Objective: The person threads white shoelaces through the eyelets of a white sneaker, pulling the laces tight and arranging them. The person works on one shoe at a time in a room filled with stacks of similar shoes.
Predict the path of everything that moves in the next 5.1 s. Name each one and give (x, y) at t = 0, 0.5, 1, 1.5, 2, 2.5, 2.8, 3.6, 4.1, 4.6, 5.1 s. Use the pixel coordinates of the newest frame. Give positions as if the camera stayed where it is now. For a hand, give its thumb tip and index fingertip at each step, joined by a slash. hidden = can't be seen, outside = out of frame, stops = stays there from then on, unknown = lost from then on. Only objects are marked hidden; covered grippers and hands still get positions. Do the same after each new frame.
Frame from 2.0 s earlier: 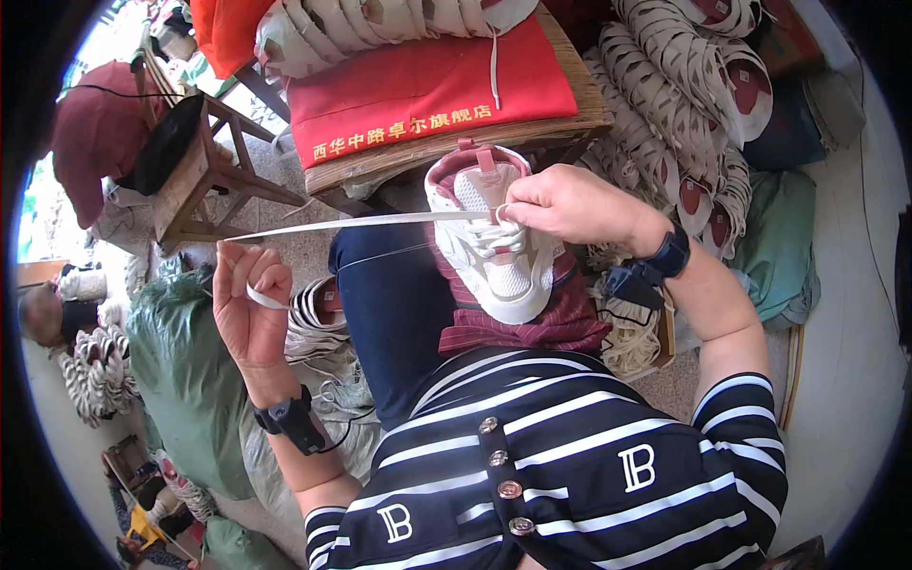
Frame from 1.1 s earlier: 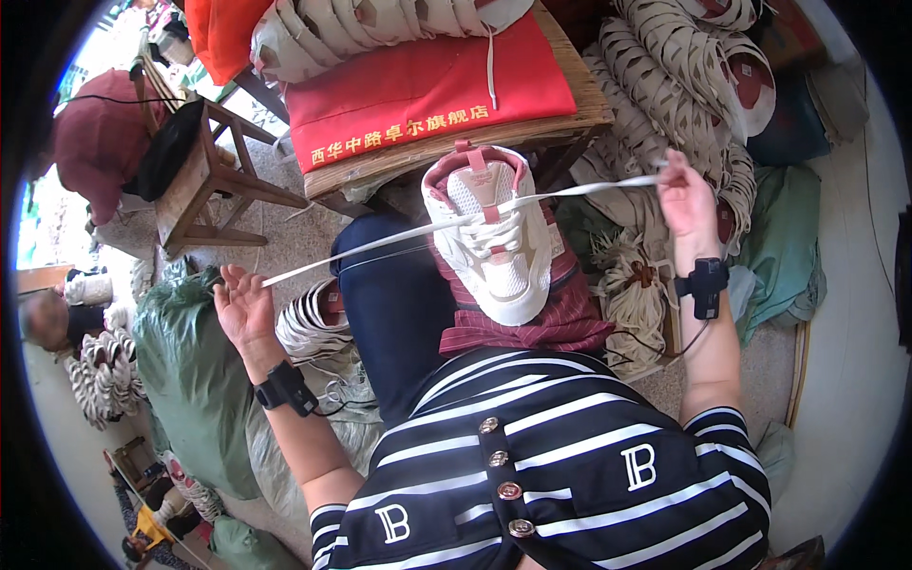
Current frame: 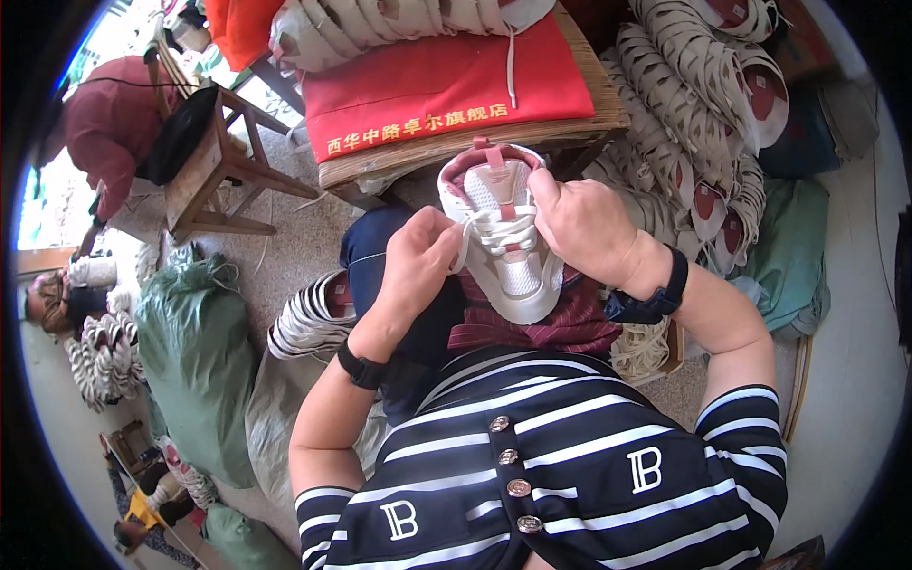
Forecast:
white and pink sneaker: (506, 235) (507, 235) (508, 233) (506, 237) (507, 239) (507, 239) (507, 239) (507, 239) (492, 240) (496, 244) (478, 272)
white shoelace: (502, 228) (504, 228) (504, 223) (498, 216) (484, 224) (500, 207) (499, 209) (502, 217) (513, 215) (522, 205) (520, 218)
left hand: (459, 227)/(458, 237) (469, 220)/(465, 212) (463, 222)/(455, 211) (482, 192)/(475, 201) (462, 101)/(486, 113) (512, 233)/(524, 222) (433, 142)/(460, 147) (436, 201)/(444, 208) (466, 202)/(465, 205) (488, 191)/(482, 184) (513, 161)/(508, 155)
right hand: (543, 208)/(539, 186) (550, 204)/(535, 187) (537, 197)/(553, 191) (515, 198)/(521, 201) (480, 179)/(477, 193) (485, 140)/(477, 152) (523, 116)/(498, 104) (552, 186)/(551, 185) (547, 185)/(531, 170) (568, 175)/(563, 172) (503, 128)/(505, 139)

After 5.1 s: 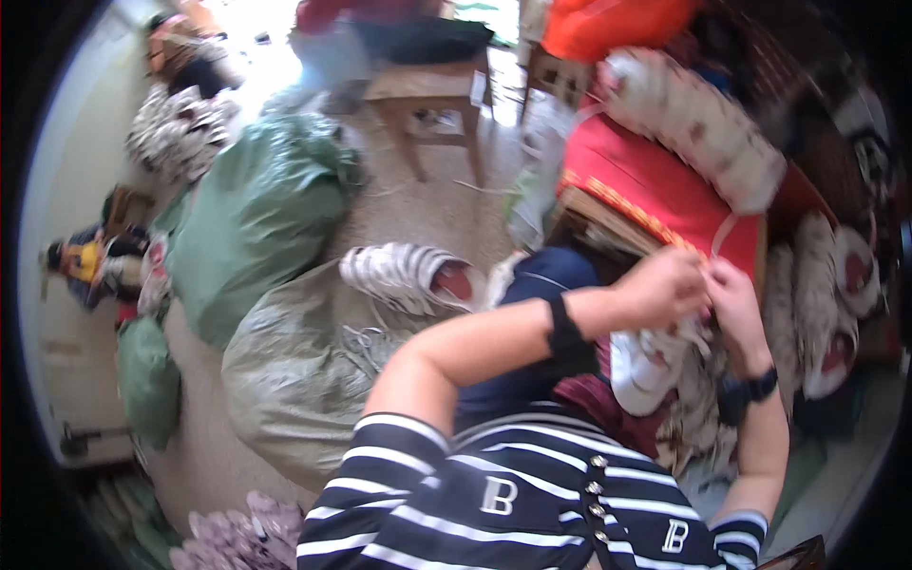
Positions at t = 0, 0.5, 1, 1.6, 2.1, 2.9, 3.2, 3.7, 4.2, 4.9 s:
white and pink sneaker: (651, 356) (652, 343) (655, 342) (656, 339) (674, 363) hidden hidden hidden hidden hidden
white and pink sneaker: (453, 282) (453, 282) (458, 280) (463, 281) (681, 279) (671, 350) (653, 348) (638, 327) (628, 323) (656, 340)
left hand: (700, 302)/(698, 296) (432, 308)/(430, 316) (487, 284)/(475, 259) (465, 263)/(462, 261) (672, 247)/(670, 230) (701, 306)/(696, 274) (675, 289)/(677, 278) (654, 263)/(656, 268) (639, 255)/(634, 260) (627, 334)/(632, 303)
right hand: (701, 274)/(695, 282) (694, 310)/(697, 303) (695, 309)/(697, 301) (684, 302)/(690, 298) (726, 299)/(711, 285) (700, 321)/(725, 298) (697, 325)/(711, 283) (697, 369)/(687, 357) (642, 454)/(638, 457) (645, 457)/(638, 461)

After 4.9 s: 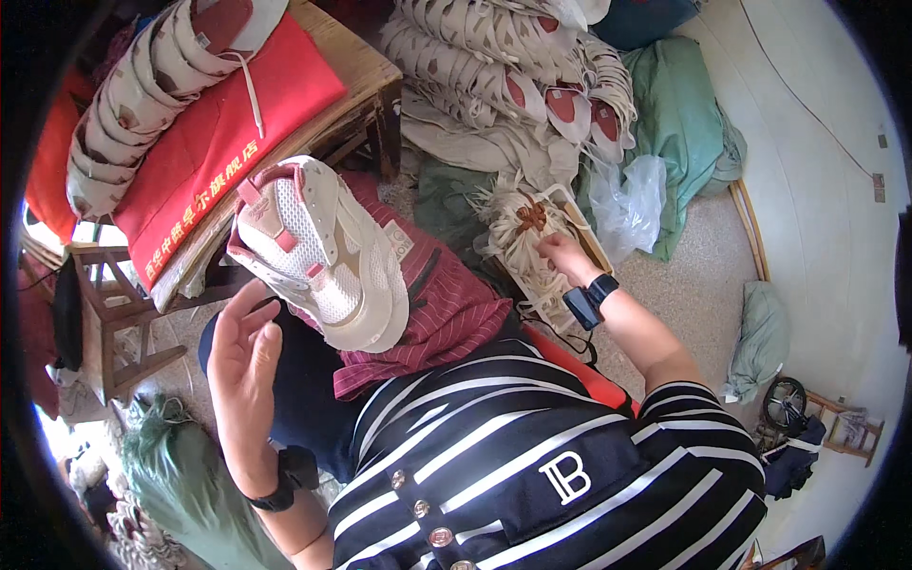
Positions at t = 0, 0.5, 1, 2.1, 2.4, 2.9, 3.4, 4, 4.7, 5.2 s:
white shoelace: hidden (547, 251) (438, 230) (335, 273) (332, 254) stops
left hand: (271, 327)/(256, 287) (298, 360)/(290, 317) (346, 350)/(371, 341) (316, 273)/(347, 276) (298, 282)/(295, 268) (328, 285)/(321, 265) (331, 290)/(320, 263) (328, 285)/(320, 264) (334, 286)/(316, 266) (340, 283)/(323, 263)
right hand: (536, 241)/(538, 248) (539, 233)/(534, 239) (468, 245)/(451, 255) (296, 199)/(267, 208) (350, 238)/(332, 228) (348, 249)/(351, 235) (346, 250)/(350, 237) (349, 254)/(348, 240) (348, 261)/(344, 249) (353, 255)/(341, 248)

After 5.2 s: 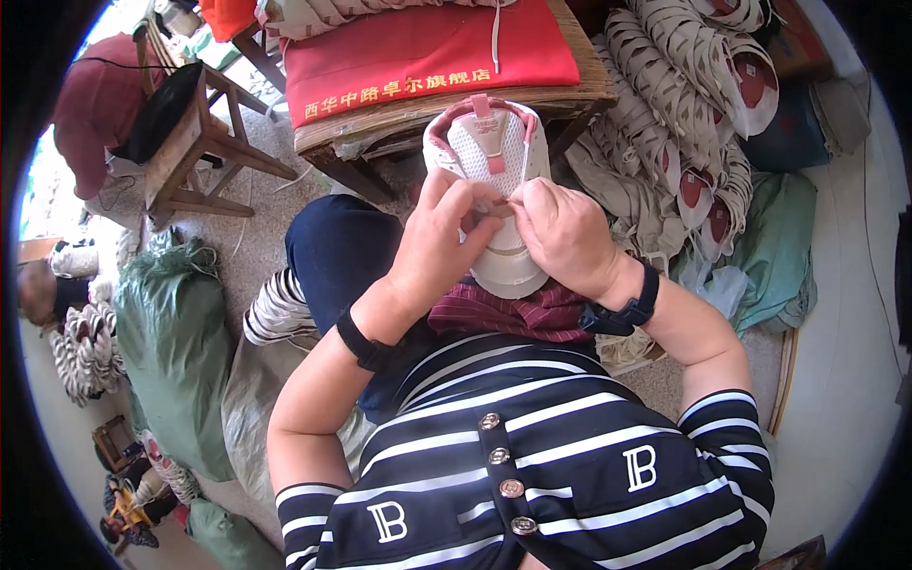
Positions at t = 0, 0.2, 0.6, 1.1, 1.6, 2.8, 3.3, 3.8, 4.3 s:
white shoelace: (510, 202) (522, 204) (513, 203) (521, 205) (521, 206) (529, 198) (504, 207) (516, 198) (515, 198)
left hand: (496, 225)/(494, 200) (496, 226)/(498, 203) (493, 228)/(495, 203) (494, 227)/(494, 199) (496, 232)/(495, 200) (501, 234)/(494, 200) (501, 234)/(488, 201) (499, 232)/(488, 202) (471, 214)/(477, 207)

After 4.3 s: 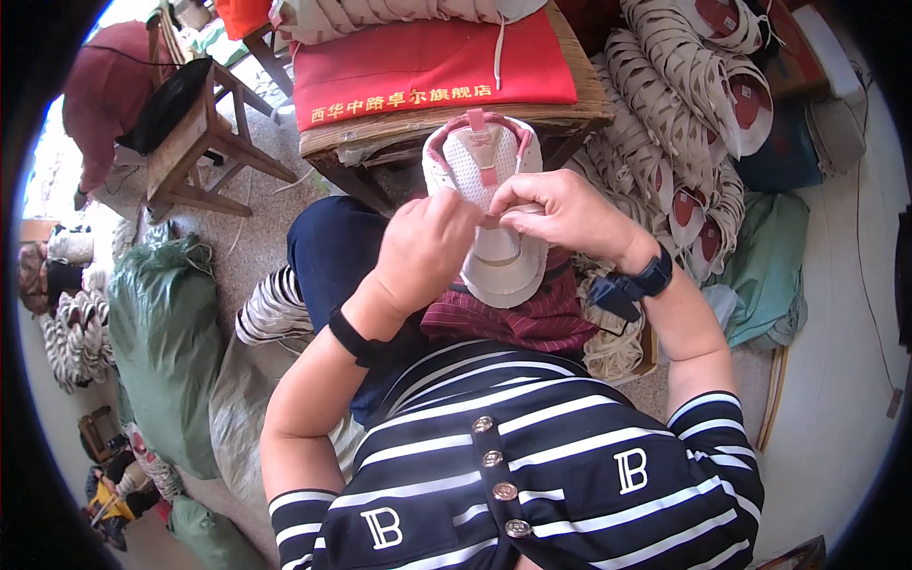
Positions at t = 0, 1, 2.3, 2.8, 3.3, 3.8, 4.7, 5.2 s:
white shoelace: (510, 211) (516, 212) (495, 215) (496, 215) (486, 213) (483, 210) (486, 217) (473, 222)
left hand: (467, 225)/(473, 219) (437, 236)/(428, 229) (207, 301)/(211, 299) (183, 323)/(178, 317) (329, 188)/(342, 173) (457, 221)/(454, 234) (466, 228)/(470, 202) (457, 219)/(465, 198)
right hand: (511, 217)/(500, 211) (631, 190)/(606, 189) (784, 225)/(783, 212) (782, 230)/(779, 221) (537, 194)/(531, 194) (523, 205)/(530, 199) (521, 204)/(515, 187) (530, 206)/(506, 181)

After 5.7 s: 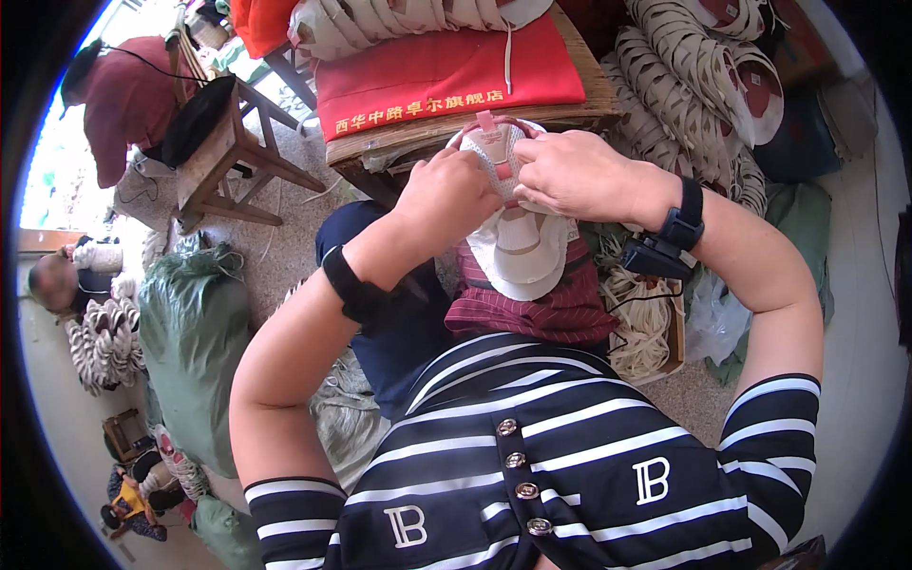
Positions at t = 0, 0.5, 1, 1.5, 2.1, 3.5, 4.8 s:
white shoelace: (507, 212) (411, 245) (505, 204) (510, 182) (451, 34) (504, 206) (488, 129)
left hand: (493, 204)/(481, 203) (539, 181)/(530, 192) (491, 147)/(498, 146) (483, 129)/(489, 116) (373, 32)/(449, 79) (427, 209)/(437, 226) outside
right hand: (533, 202)/(540, 188) (540, 176)/(548, 175) (515, 136)/(513, 139) (519, 105)/(515, 108) (562, 72)/(553, 73) (576, 217)/(577, 214) (530, 277)/(517, 262)

